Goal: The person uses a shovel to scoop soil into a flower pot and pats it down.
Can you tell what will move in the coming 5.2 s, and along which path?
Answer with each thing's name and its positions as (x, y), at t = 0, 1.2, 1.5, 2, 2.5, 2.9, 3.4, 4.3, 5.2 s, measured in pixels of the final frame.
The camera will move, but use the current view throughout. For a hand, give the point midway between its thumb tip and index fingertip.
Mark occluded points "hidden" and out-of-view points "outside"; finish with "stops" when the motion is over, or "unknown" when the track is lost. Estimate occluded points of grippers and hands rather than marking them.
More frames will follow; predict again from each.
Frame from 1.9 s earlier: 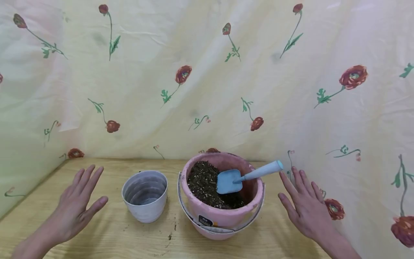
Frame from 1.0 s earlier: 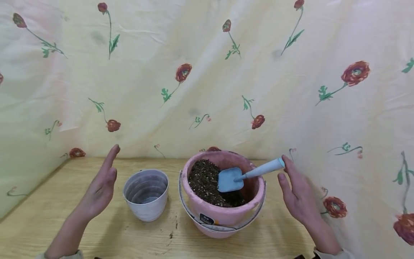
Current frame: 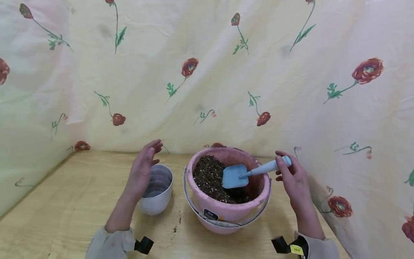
light blue garden shovel: (251, 173) (252, 174) (252, 174) (251, 176) (250, 177) (250, 178) (247, 177) (248, 174) (241, 175)
left hand: (163, 144) (200, 163) stops
right hand: (282, 156) (283, 164) (283, 165) (282, 166) (281, 168) (279, 168) (278, 168) (280, 166) (268, 168)

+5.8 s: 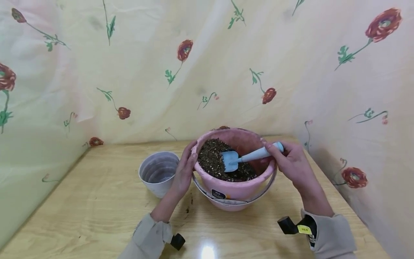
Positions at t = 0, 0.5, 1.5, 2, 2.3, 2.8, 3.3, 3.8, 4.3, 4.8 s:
light blue garden shovel: (245, 158) (244, 158) (244, 152) (244, 148) (246, 145) (245, 144) (242, 144) (238, 144) (224, 143) (202, 143)
left hand: (202, 147) (202, 147) (202, 146) (202, 146) (202, 146) (202, 146) (201, 146) (189, 140) (165, 136) (149, 136)
right hand: (272, 150) (273, 146) (277, 144) (280, 141) (282, 138) (281, 138) (278, 138) (274, 138) (259, 136) (234, 135)

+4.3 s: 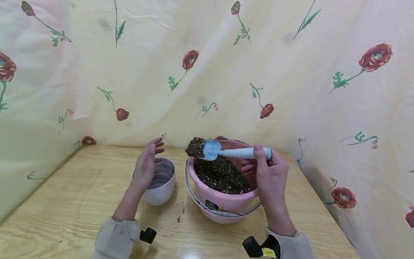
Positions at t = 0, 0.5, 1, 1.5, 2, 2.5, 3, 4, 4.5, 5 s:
light blue garden shovel: (224, 153) (202, 151) (185, 151) (176, 156) (172, 159) (168, 163) (171, 160) (205, 147) (235, 150) (252, 156)
left hand: (165, 141) (148, 139) (145, 143) (146, 144) (147, 145) (147, 145) (148, 146) (145, 146) (155, 142) (178, 148)
right hand: (259, 149) (235, 146) (213, 146) (200, 148) (190, 150) (185, 154) (187, 151) (237, 137) (272, 142) (294, 149)

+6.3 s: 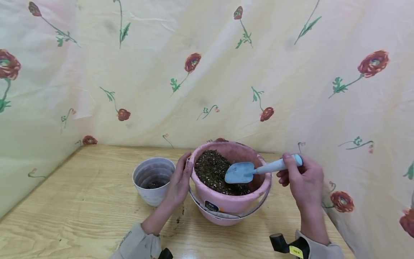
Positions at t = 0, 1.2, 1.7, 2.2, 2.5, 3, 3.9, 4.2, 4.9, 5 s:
light blue garden shovel: (257, 170) (252, 175) (251, 173) (251, 172) (250, 173) (250, 173) (243, 172) (241, 172) stops
right hand: (289, 158) (272, 168) (272, 166) (273, 164) (271, 165) (272, 164) (268, 164) (266, 163) stops

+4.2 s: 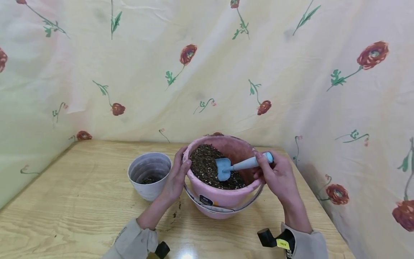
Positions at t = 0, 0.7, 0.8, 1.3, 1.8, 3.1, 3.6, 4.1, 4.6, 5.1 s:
right hand: (262, 159) (261, 158) (259, 160) (260, 158) (261, 157) (261, 157) (254, 162) (260, 157) (264, 155) (274, 154)

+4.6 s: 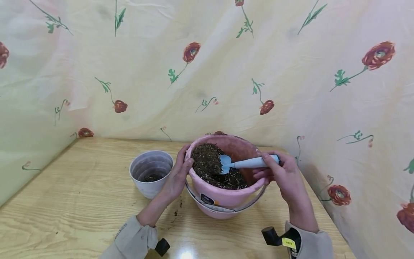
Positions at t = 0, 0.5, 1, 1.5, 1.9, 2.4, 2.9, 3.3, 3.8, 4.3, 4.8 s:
light blue garden shovel: (237, 165) (244, 162) (251, 158) (253, 156) (251, 153) (246, 153) (237, 152) (225, 152) (210, 152) (195, 153) (185, 153)
left hand: (199, 151) (198, 151) (198, 151) (198, 151) (196, 149) (192, 146) (182, 140) (175, 137) (164, 133) (148, 128) (140, 129)
right hand: (267, 156) (277, 154) (287, 151) (289, 150) (286, 149) (281, 150) (271, 149) (258, 151) (240, 151) (219, 152) (204, 151)

